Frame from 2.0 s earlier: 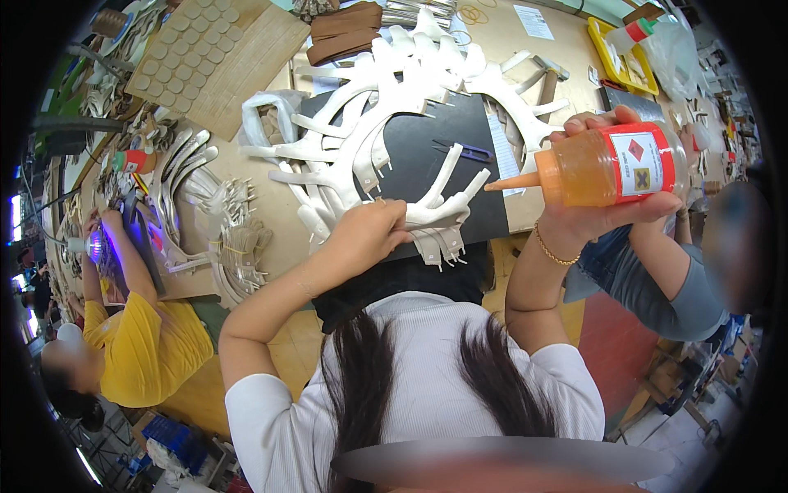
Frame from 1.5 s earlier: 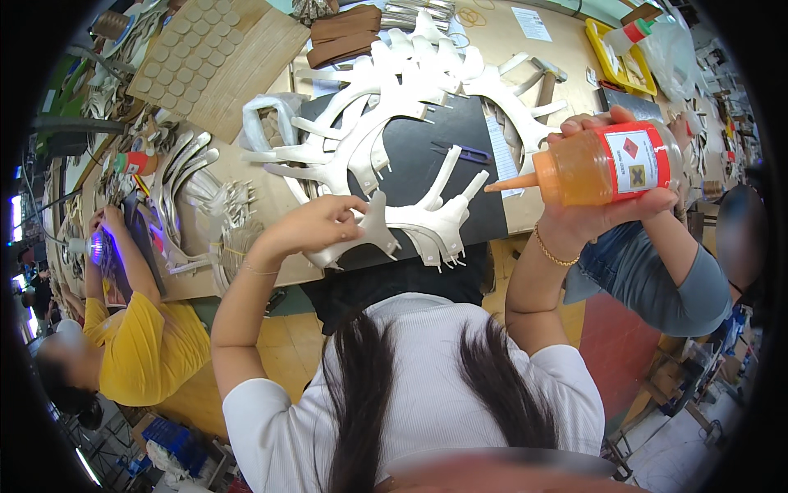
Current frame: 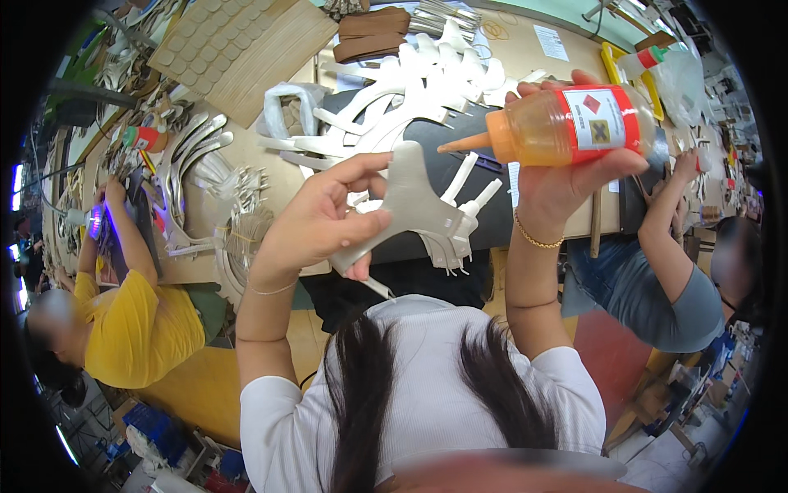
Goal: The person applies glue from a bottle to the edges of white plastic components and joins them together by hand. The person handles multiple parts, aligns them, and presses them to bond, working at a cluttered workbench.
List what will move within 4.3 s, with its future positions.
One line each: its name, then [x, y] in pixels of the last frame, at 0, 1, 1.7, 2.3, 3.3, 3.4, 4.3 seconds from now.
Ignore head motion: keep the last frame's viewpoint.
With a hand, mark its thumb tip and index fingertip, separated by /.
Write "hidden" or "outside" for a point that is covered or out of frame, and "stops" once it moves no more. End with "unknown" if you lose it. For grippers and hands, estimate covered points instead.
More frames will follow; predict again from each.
orange glue bottle with red label: [566, 127] [580, 152] [583, 148] [624, 171] [605, 165] [604, 167] [613, 175]
white branched strap piece: [376, 234] [395, 226] [400, 228] [345, 141] [353, 155] stops
white branched strap piece: [423, 214] [423, 214] [423, 214] [423, 214] [423, 230] [423, 234] [423, 241]
left hand: [384, 220]/[392, 168] [415, 205]/[419, 156] [422, 206]/[422, 164] [374, 117]/[368, 107] [410, 244]/[410, 221] [410, 246]/[408, 224] [430, 261]/[420, 253]
right hand: [642, 176]/[560, 74] [657, 220]/[581, 89] [659, 198]/[581, 90] [682, 230]/[639, 125] [668, 211]/[612, 118] [666, 209]/[609, 120] [670, 213]/[618, 130]

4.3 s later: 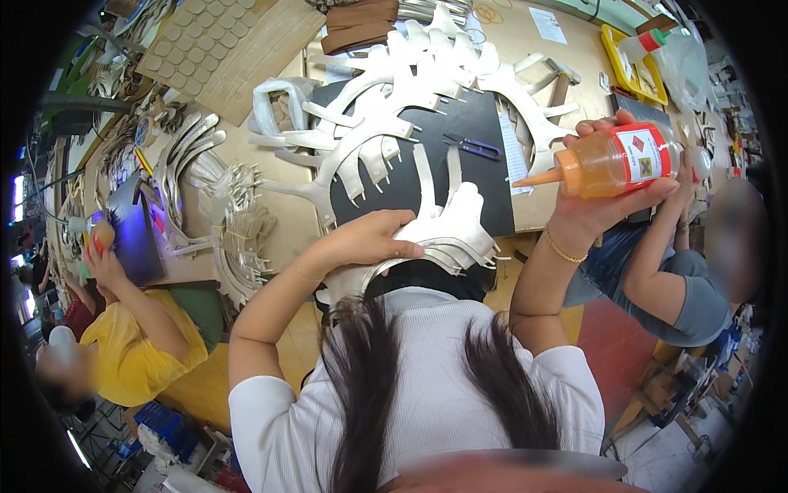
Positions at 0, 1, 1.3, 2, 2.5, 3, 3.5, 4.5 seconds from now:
orange glue bottle with red label: [614, 161] [640, 186] [650, 190] [619, 145] [627, 156] [606, 153] [624, 150] [508, 231]
white branched strap piece: [412, 234] [485, 185] [487, 192] [466, 207] [466, 204] [459, 201] [441, 193] [293, 152]
left hand: [424, 253]/[415, 245] [478, 198]/[468, 184] [494, 204]/[496, 183] [469, 235]/[462, 154] [468, 232]/[465, 155] [463, 225]/[464, 154] [449, 219]/[446, 154] [301, 159]/[303, 131]
right hand: [676, 203]/[618, 113] [685, 231]/[646, 144] [694, 240]/[660, 149] [684, 225]/[634, 85] [692, 227]/[628, 89] [672, 230]/[609, 86] [672, 166]/[615, 95] [514, 186]/[477, 212]

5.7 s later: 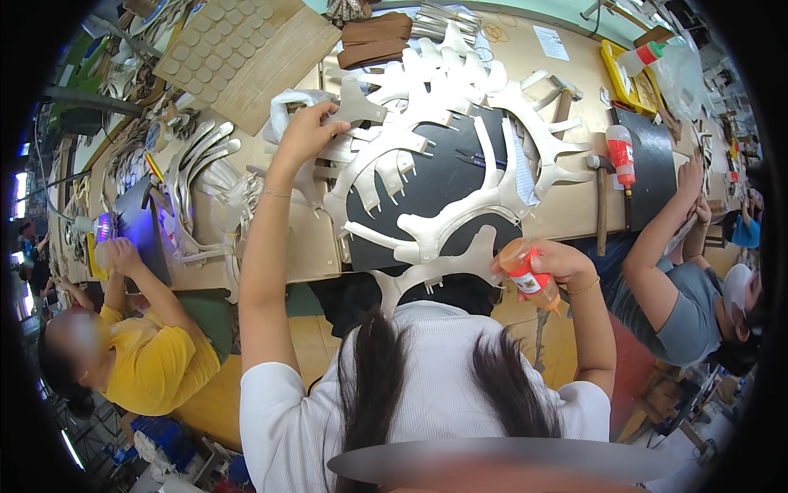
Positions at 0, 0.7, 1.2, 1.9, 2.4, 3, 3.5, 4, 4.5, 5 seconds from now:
orange glue bottle with red label: [529, 275] [527, 270] [522, 219] [566, 130] [581, 130] [558, 138] [616, 138] [623, 156] [626, 184] [614, 172]
white branched strap piece: [437, 267] [435, 265] [407, 258] [426, 242] [419, 230] [417, 223] [340, 216] [338, 167] stops
left hand: [349, 124]/[339, 115] [342, 126]/[329, 108] [416, 244]/[422, 222] [423, 237]/[430, 174] [416, 225]/[419, 164] [419, 215]/[423, 156] [337, 205]/[340, 173] [364, 158]/[357, 140] [430, 240]/[426, 203] [444, 229]/[437, 209]
right hand: [534, 260]/[501, 266] [534, 265]/[499, 266] [553, 179]/[496, 186] [642, 193]/[582, 65] [675, 186]/[572, 60] [627, 202]/[569, 67] [679, 172]/[611, 76] [684, 187]/[621, 100] [672, 201]/[623, 141] [671, 198]/[611, 125]

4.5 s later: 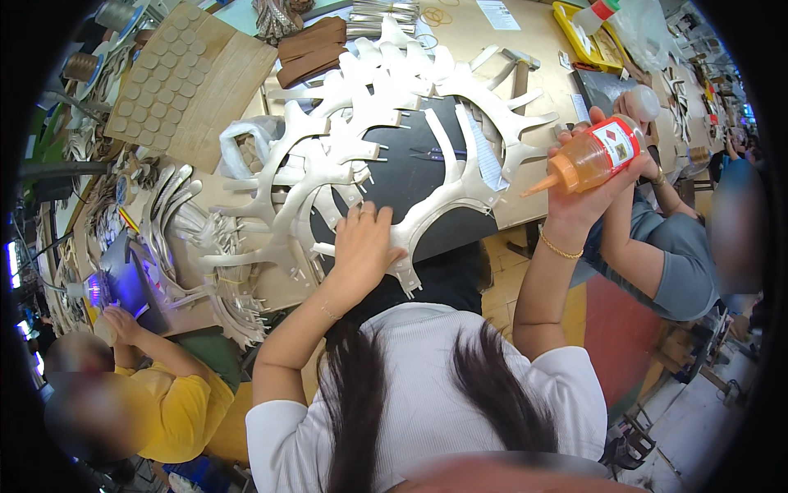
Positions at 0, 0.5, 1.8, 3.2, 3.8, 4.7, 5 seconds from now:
orange glue bottle with red label: [597, 155] [580, 148] [520, 139] [616, 148] [563, 150] [526, 166] [428, 222]
white branched strap piece: [433, 203] [434, 212] [452, 196] [378, 189] [370, 180] [375, 185] [375, 185]
left hand: [401, 245]/[390, 209] [408, 237]/[398, 217] [422, 220]/[412, 176] [328, 215]/[326, 195] [325, 203]/[309, 185] [364, 244]/[356, 235] [373, 295]/[363, 296]
right hand: [651, 167]/[588, 109] [649, 168]/[570, 95] [604, 184]/[522, 78] [669, 167]/[610, 91] [614, 143]/[552, 109] [565, 166]/[532, 138] [447, 226]/[424, 190]

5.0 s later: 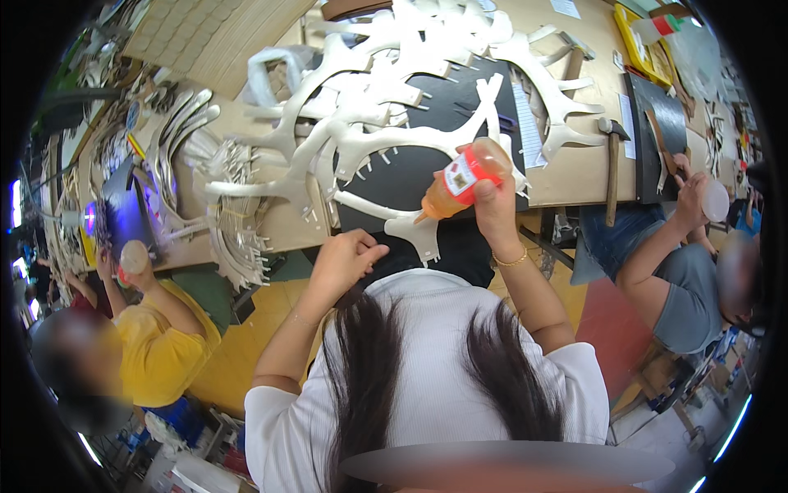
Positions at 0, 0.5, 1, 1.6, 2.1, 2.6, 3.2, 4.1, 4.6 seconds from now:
orange glue bottle with red label: [464, 180] [401, 182] [442, 162] [437, 180] [507, 154] [549, 153] [564, 137] [569, 148] [552, 155]
white branched strap piece: [416, 227] [424, 226] [430, 218] [424, 230] [442, 200] [438, 196] [424, 198] stops
left hand: [386, 250]/[375, 250] [407, 237]/[414, 246] [410, 241]/[415, 243] [411, 244]/[412, 237] [416, 245]/[414, 232] [403, 244]/[401, 224] [383, 243]/[382, 226] stops
right hand: [488, 187]/[463, 147] [382, 203]/[391, 164] [458, 149]/[434, 128] [431, 183]/[432, 146] [553, 134]/[489, 129] [585, 130]/[546, 122] [574, 142]/[579, 120] [603, 151]/[584, 126] [551, 165]/[561, 137]

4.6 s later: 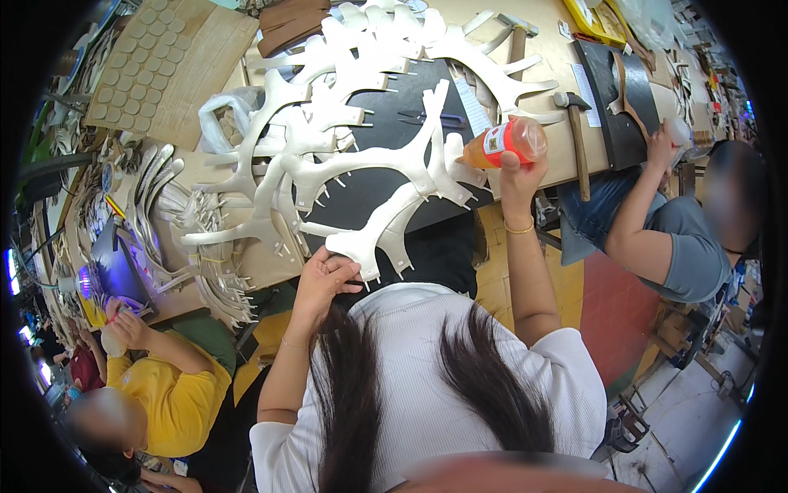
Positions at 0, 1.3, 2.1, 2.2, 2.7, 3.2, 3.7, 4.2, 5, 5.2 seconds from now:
orange glue bottle with red label: [505, 144] [550, 111] [374, 28] [285, 87] [126, 86] [134, 183] [141, 192] stops
left hand: [356, 264]/[352, 247] [351, 265]/[347, 256] [302, 220]/[272, 192] [303, 179]/[257, 146] [193, 53]/[170, 55] [169, 159]/[158, 157] [184, 180]/[162, 185] [246, 135]/[231, 116] [230, 121]/[217, 121] [224, 115]/[215, 116]
right hand: [503, 155]/[512, 123] [580, 122]/[574, 88] [432, 15]/[384, 18] [366, 54]/[321, 66] [375, 92]/[338, 112] [401, 105]/[376, 115] [383, 120]/[369, 125] [381, 141]/[374, 143] [399, 129]/[393, 131] [393, 127]/[387, 130]

